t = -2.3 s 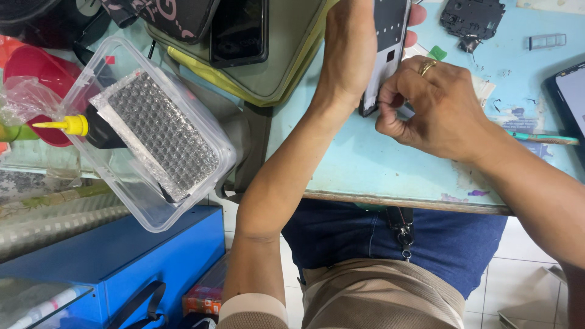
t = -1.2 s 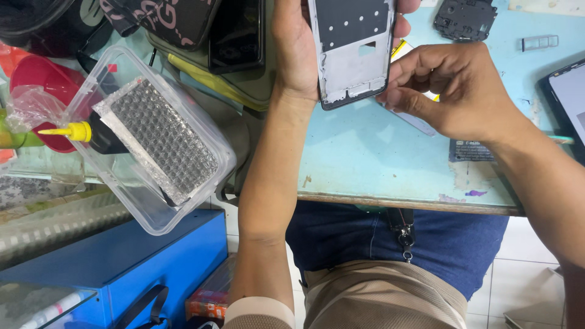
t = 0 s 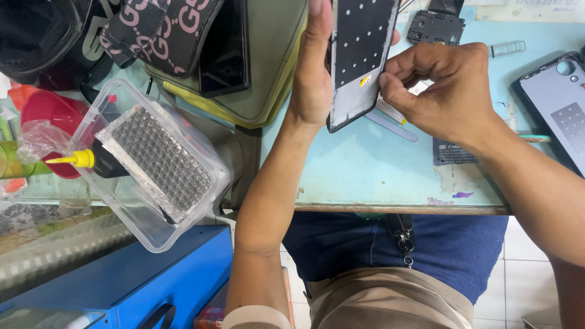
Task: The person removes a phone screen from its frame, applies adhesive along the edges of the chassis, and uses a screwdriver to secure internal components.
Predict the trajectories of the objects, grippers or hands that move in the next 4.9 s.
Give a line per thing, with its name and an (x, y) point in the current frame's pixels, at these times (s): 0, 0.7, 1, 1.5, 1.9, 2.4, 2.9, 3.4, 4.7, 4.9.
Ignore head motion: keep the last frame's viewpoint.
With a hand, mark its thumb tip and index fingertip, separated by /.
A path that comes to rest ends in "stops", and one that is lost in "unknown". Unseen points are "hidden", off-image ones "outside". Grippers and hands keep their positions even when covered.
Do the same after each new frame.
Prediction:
phone chassis with black dotted panel: (360, 57) (371, 55) (378, 55) (378, 54) (380, 57) (361, 51) (366, 80) (364, 95) (361, 100) (362, 100)
left hand: (309, 9)/(377, 26) (330, 18)/(394, 35) (335, 24)/(391, 33) (338, 24)/(376, 34) (344, 30)/(392, 42) (306, 23)/(380, 29) (317, 130)/(392, 30) (322, 148)/(391, 39) stops
right hand: (383, 77)/(389, 80) (387, 69)/(393, 78) (391, 69)/(401, 78) (396, 68)/(406, 79) (393, 63)/(398, 78) (389, 59)/(391, 64) (403, 55)/(384, 42) (401, 63)/(385, 54) (401, 66)/(387, 60) (402, 67)/(386, 59)

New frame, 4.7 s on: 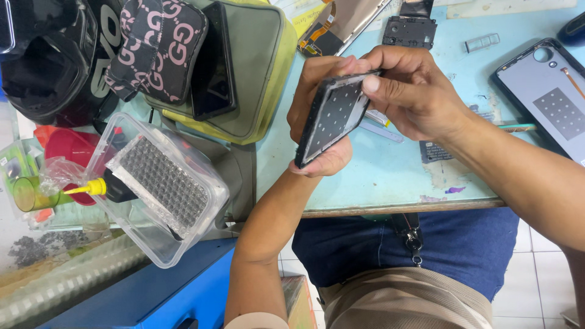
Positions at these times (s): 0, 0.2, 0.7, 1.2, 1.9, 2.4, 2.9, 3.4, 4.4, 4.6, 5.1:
left hand: (294, 167)/(350, 64) (296, 166)/(354, 64) (297, 172)/(354, 65) (291, 167)/(349, 64) (286, 169)/(348, 64) (292, 170)/(353, 66) (288, 171)/(350, 66) (287, 171)/(351, 65) (280, 166)/(341, 62) (275, 170)/(336, 61) (278, 170)/(338, 63)

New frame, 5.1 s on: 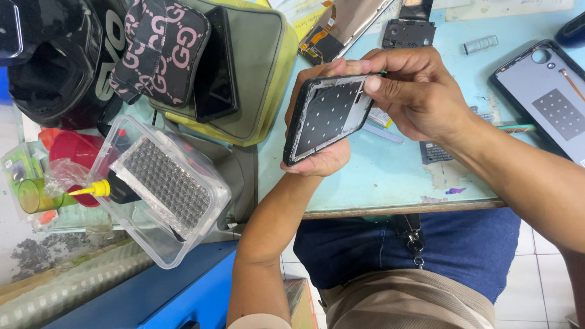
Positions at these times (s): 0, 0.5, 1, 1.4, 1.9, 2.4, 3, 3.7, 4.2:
phone chassis with black dotted panel: (330, 116) (326, 112) (329, 119) (330, 114) (329, 115) (324, 111) (324, 111) (321, 108) (319, 105)
left hand: (280, 170)/(337, 64) (271, 167)/(334, 68) (276, 175)/(336, 69) (276, 171)/(336, 65) (277, 174)/(338, 65) (267, 164)/(334, 65) (268, 165)/(332, 65) (262, 162)/(328, 63) (259, 159)/(327, 65)

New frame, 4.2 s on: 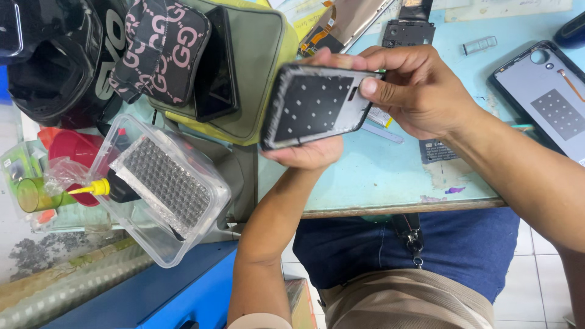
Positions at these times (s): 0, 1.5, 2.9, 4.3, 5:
phone chassis with black dotted panel: (316, 105) (307, 59) (350, 222) (349, 219) (352, 190)
blue electric screwdriver tool: (570, 32) outside (417, 264) (413, 260) (441, 264)
left hand: (257, 158)/(324, 65) (235, 73)/(283, 4) (306, 275)/(337, 185) (306, 272)/(336, 182) (287, 180)/(364, 163)
right hand: (364, 84)/(352, 72) outside (396, 257)/(393, 232) (392, 254)/(394, 226) (413, 252)/(424, 221)

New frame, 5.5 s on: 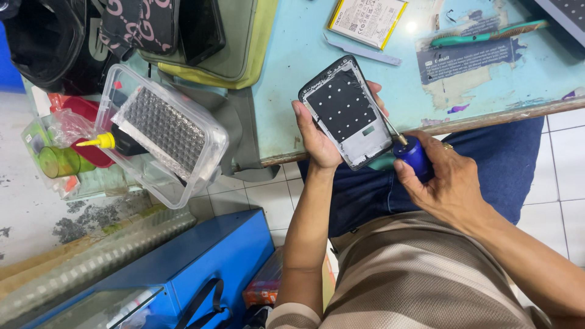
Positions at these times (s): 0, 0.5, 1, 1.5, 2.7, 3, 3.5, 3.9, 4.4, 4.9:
phone chassis with black dotted panel: (347, 112) (349, 114) (343, 110) (350, 110) (352, 106) (351, 104) (349, 103) (350, 104) (344, 104) (314, 111)
blue electric screwdriver tool: (413, 158) (413, 156) (398, 182) (394, 172) (417, 167) (419, 174) (424, 175) (422, 175) (423, 174) (406, 208)
left hand: (289, 104)/(361, 85) (293, 105)/(363, 86) (286, 101)/(354, 76) (296, 100)/(368, 84) (306, 73)/(372, 72) (304, 71)/(369, 70) (305, 71)/(370, 72) (305, 70)/(371, 73) (294, 78)/(361, 72) (252, 117)/(321, 82)
right hand: (396, 163)/(408, 134) (395, 159)/(408, 131) (384, 189)/(397, 155) (380, 180)/(401, 154) (405, 180)/(420, 149) (409, 188)/(416, 155) (418, 190)/(418, 155) (414, 193)/(415, 157) (413, 190)/(418, 154) (394, 216)/(405, 185)

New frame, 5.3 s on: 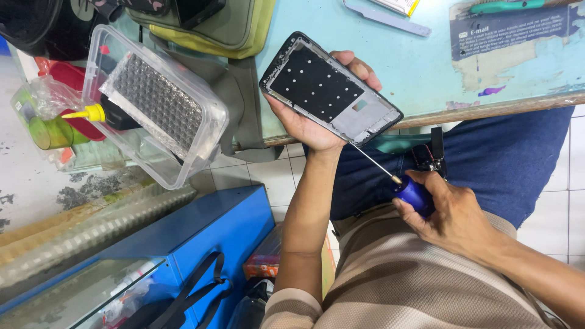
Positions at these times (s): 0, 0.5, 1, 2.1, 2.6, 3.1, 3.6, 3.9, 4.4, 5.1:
phone chassis with black dotted panel: (331, 90) (332, 89) (334, 88) (332, 88) (331, 89) (332, 88) (331, 84) (332, 83) (339, 85) (351, 112)
blue electric screwdriver tool: (414, 196) (415, 193) (412, 190) (417, 192) (418, 195) (416, 192) (416, 191) (441, 190) (435, 187) (451, 190)
left hand: (260, 95)/(348, 63) (263, 89)/(351, 64) (265, 87)/(356, 63) (264, 86)/(351, 62) (263, 86)/(346, 60) (263, 86)/(352, 62) (262, 88)/(327, 49) (265, 93)/(335, 46) (272, 104)/(340, 51) (287, 122)/(365, 48)
right hand: (399, 203)/(414, 171) (400, 202)/(414, 170) (397, 200)/(412, 168) (401, 200)/(415, 167) (401, 202)/(413, 172) (401, 201)/(413, 170) (403, 202)/(412, 171) (423, 195)/(441, 167) (418, 195)/(434, 167) (433, 202)/(450, 172)

